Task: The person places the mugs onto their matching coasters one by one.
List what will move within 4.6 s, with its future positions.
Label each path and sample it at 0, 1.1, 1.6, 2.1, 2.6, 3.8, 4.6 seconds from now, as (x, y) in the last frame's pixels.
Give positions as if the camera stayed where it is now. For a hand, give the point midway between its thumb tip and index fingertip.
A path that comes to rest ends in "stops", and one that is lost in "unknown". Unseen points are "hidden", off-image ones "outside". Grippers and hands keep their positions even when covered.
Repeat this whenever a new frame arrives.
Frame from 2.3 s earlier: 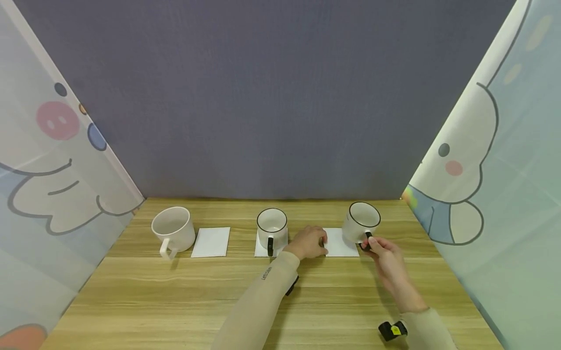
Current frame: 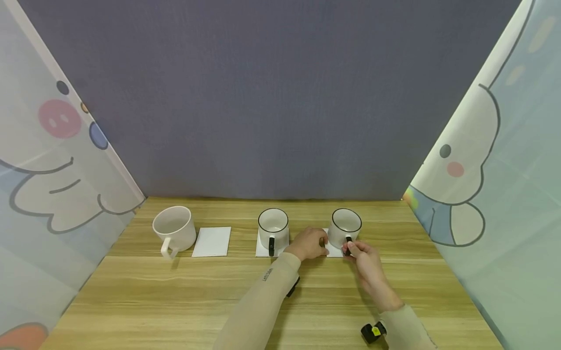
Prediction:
left hand: (329, 254) (329, 253) (328, 243) (327, 239) (322, 242) (286, 233) (252, 232)

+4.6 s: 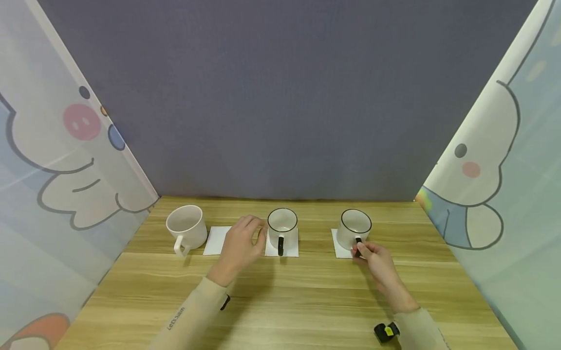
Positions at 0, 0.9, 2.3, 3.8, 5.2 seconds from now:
left hand: (261, 232) (228, 226) (168, 236) (173, 248) (174, 247)
right hand: (359, 251) (359, 251) (358, 251) (359, 250) (323, 230)

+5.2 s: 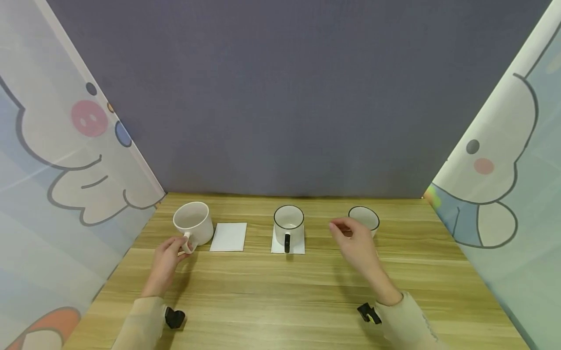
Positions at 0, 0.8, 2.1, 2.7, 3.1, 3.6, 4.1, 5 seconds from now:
right hand: (330, 228) (292, 219) (260, 210) (252, 209) (246, 208) (239, 213) (234, 222) (235, 238)

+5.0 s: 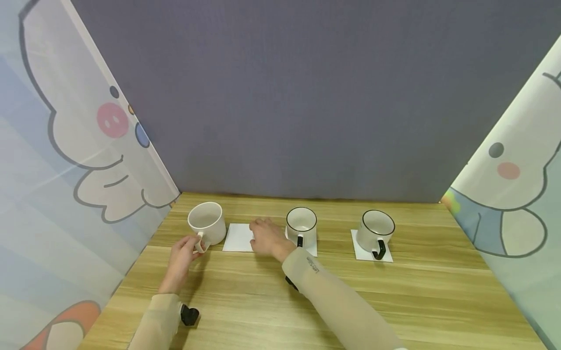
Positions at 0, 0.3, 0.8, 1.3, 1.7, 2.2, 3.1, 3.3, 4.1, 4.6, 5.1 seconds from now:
large plain white mug: (207, 224) (207, 224) (207, 224) (207, 223) (207, 223) (207, 223) (207, 221) (207, 220) (215, 220) (221, 220) (225, 220)
left hand: (195, 243) (195, 243) (195, 243) (195, 243) (194, 243) (194, 244) (193, 241) (194, 241) (201, 240) (207, 241) (212, 242)

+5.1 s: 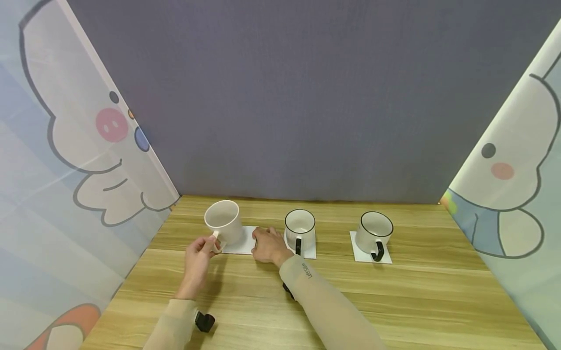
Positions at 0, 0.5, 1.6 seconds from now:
large plain white mug: (224, 223) (229, 224) (235, 226)
left hand: (211, 244) (217, 245) (224, 247)

